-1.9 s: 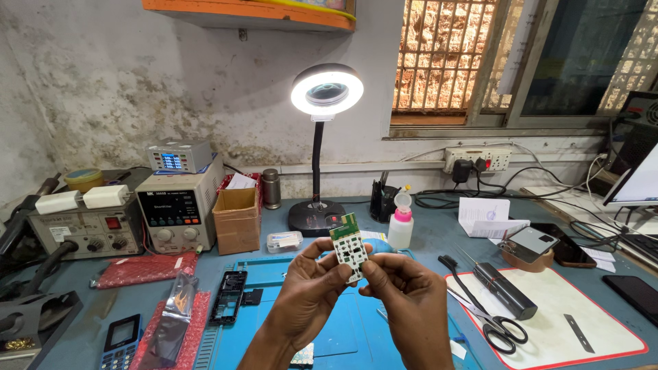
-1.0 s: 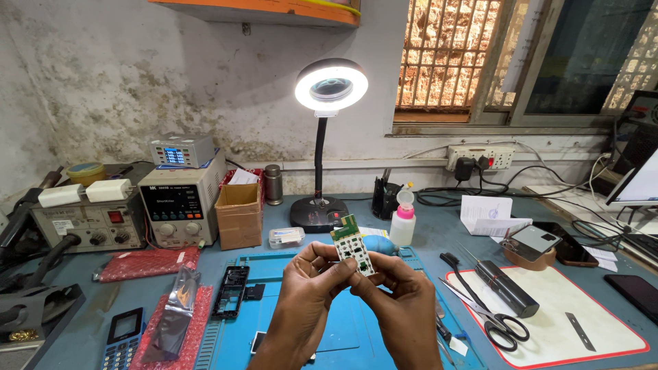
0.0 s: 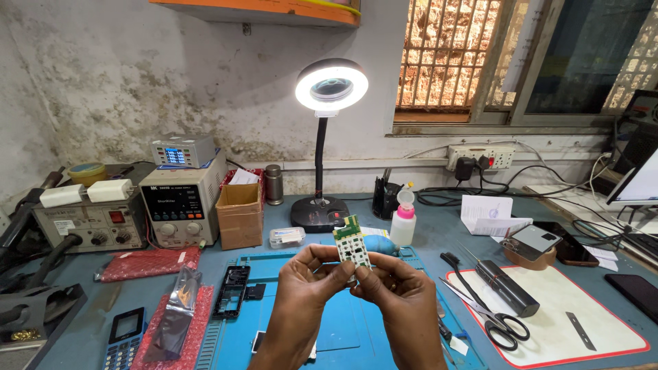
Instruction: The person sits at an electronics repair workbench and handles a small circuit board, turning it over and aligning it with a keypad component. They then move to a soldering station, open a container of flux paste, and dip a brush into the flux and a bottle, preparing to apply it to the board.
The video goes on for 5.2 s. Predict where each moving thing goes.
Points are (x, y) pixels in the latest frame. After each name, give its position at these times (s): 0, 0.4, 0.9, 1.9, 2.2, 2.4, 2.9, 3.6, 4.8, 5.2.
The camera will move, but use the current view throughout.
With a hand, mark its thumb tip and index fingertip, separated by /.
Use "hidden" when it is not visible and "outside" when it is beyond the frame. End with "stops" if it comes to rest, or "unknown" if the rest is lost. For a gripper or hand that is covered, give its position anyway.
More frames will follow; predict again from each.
green circuit board with white keypad membrane: (352, 249) (356, 257) (356, 265) (359, 267) (346, 279) (348, 281) (348, 281) (338, 281) (344, 308) (349, 325)
left hand: (351, 264)/(348, 255) (357, 283)/(351, 261) (355, 295)/(351, 265) (350, 307)/(353, 263) (345, 278)/(349, 274) (343, 277)/(351, 273) (342, 273)/(345, 281) (332, 274)/(339, 280) (343, 333)/(346, 303) (348, 341)/(345, 330)
right hand: (361, 270)/(360, 255) (353, 276)/(355, 258) (367, 266)/(353, 268) (368, 266)/(355, 270) (351, 280)/(351, 269) (352, 278)/(349, 274) (362, 273)/(352, 276) (349, 296)/(342, 293) (351, 316)/(342, 313) (345, 317)/(341, 320)

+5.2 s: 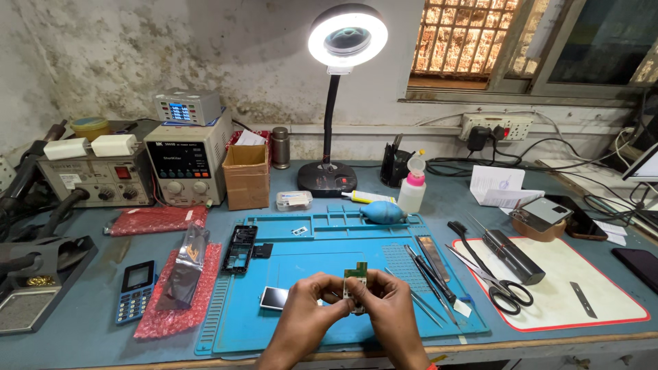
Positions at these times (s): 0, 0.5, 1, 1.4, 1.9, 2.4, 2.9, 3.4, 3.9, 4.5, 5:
green circuit board with white keypad membrane: (355, 288) (350, 285) (349, 293) (352, 291) (347, 286) (343, 280) stops
left hand: (353, 302)/(350, 292) (348, 295)/(350, 287) (344, 282)/(349, 295) (347, 289)/(349, 291) (346, 304)/(347, 287) (343, 297)/(342, 285) stops
right hand: (351, 280)/(346, 283) (356, 283)/(349, 281) (357, 286)/(348, 289) (356, 284)/(349, 291) (353, 303)/(344, 285) (359, 299)/(348, 288) (361, 300)/(351, 290) (357, 298)/(346, 290) (362, 295)/(351, 289) stops

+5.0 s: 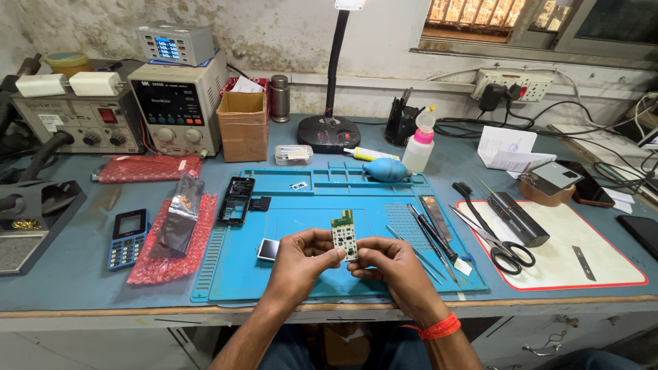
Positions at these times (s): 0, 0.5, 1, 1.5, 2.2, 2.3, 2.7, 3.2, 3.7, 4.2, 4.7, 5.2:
left hand: (343, 252)/(343, 240) (343, 254)/(343, 241) (345, 257)/(343, 244) (340, 250)/(338, 240) (345, 239)/(343, 249) (344, 238)/(344, 248) (339, 237)/(344, 245) (345, 265)/(348, 243) (338, 269)/(347, 233) (338, 264)/(345, 245) (341, 254)/(345, 243) (338, 249)/(340, 248)
right hand: (362, 250)/(353, 247) (356, 259)/(349, 250) (355, 251)/(351, 251) (353, 259)/(346, 252) (351, 242)/(346, 246) (356, 242)/(348, 244) (358, 238)/(348, 247) (356, 244)/(349, 247) (356, 250)/(349, 244) stops

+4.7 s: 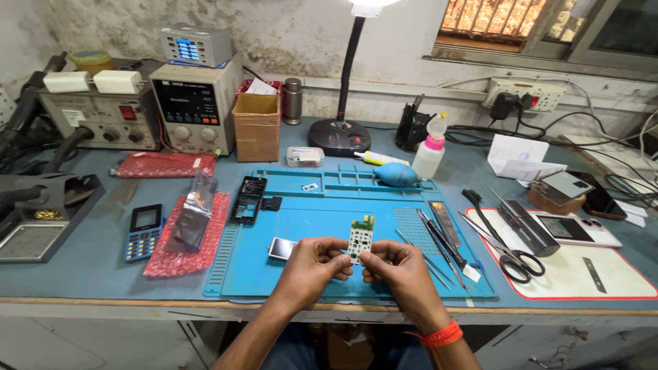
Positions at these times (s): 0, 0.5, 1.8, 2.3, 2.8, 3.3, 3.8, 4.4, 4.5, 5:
phone circuit board with attached screen: (287, 250) (287, 250) (303, 243) (312, 251) (324, 256) (331, 244) (328, 234) (325, 241) stops
left hand: (349, 256)/(353, 245) (346, 250)/(348, 250) (303, 247)/(305, 239) (308, 265)/(316, 233) (319, 257)/(316, 218) (305, 234)/(316, 227) (327, 236)/(331, 215) (321, 234)/(337, 225) stops
right hand: (365, 254)/(359, 251) (369, 254)/(360, 256) (375, 245)/(370, 240) (360, 253)/(370, 236) (343, 269)/(339, 248) (351, 253)/(347, 241) (344, 255)/(347, 241) (340, 245)/(338, 233) (336, 243)/(333, 233) (333, 246)/(331, 236)

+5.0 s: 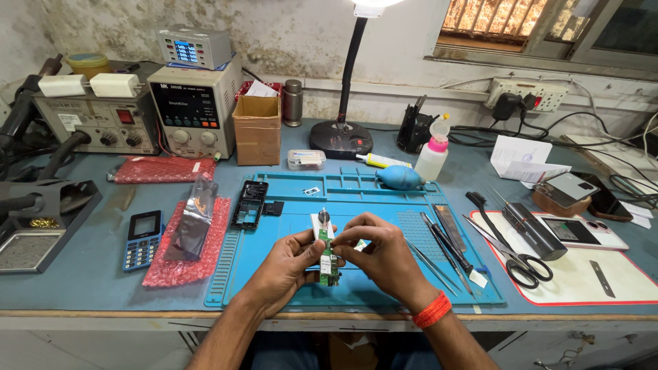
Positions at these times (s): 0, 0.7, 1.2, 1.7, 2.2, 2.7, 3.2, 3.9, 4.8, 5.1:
left hand: (322, 241)/(340, 234) (320, 239)/(330, 222) (322, 242)/(332, 223) (322, 245)/(322, 216) (331, 250)/(330, 220) stops

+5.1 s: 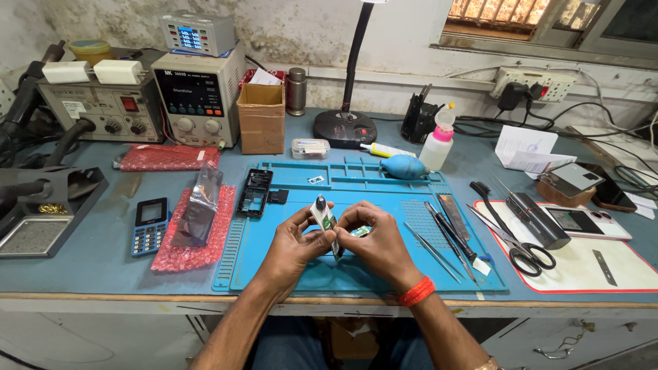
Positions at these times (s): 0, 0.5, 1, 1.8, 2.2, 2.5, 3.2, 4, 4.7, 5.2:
green circuit board with white keypad membrane: (363, 232) (363, 232) (363, 232) (363, 232) (363, 232) (363, 232) (363, 232) (363, 232) (367, 245) (371, 243)
phone circuit board with attached screen: (328, 228) (328, 228) (327, 228) (328, 228) (327, 226) (313, 216) (256, 194) (266, 199) (294, 207) (305, 213)
tiny white card piece: hidden hidden hidden hidden hidden (348, 226) (321, 198) hidden hidden hidden
left hand: (334, 234)/(333, 207) (333, 234)/(334, 207) (333, 234)/(334, 207) (333, 234)/(335, 208) (332, 232)/(333, 206) (317, 216)/(315, 196) (257, 195)/(256, 180) (266, 198)/(267, 185) (282, 206)/(295, 179) (298, 217)/(300, 182)
right hand: (338, 231)/(340, 231) (337, 234)/(342, 229) (337, 235)/(343, 230) (335, 237)/(343, 232) (341, 237)/(346, 233) (348, 233)/(354, 230) (323, 205)/(330, 199) (326, 186)/(327, 185) (371, 260)/(361, 233) (348, 258)/(348, 217)

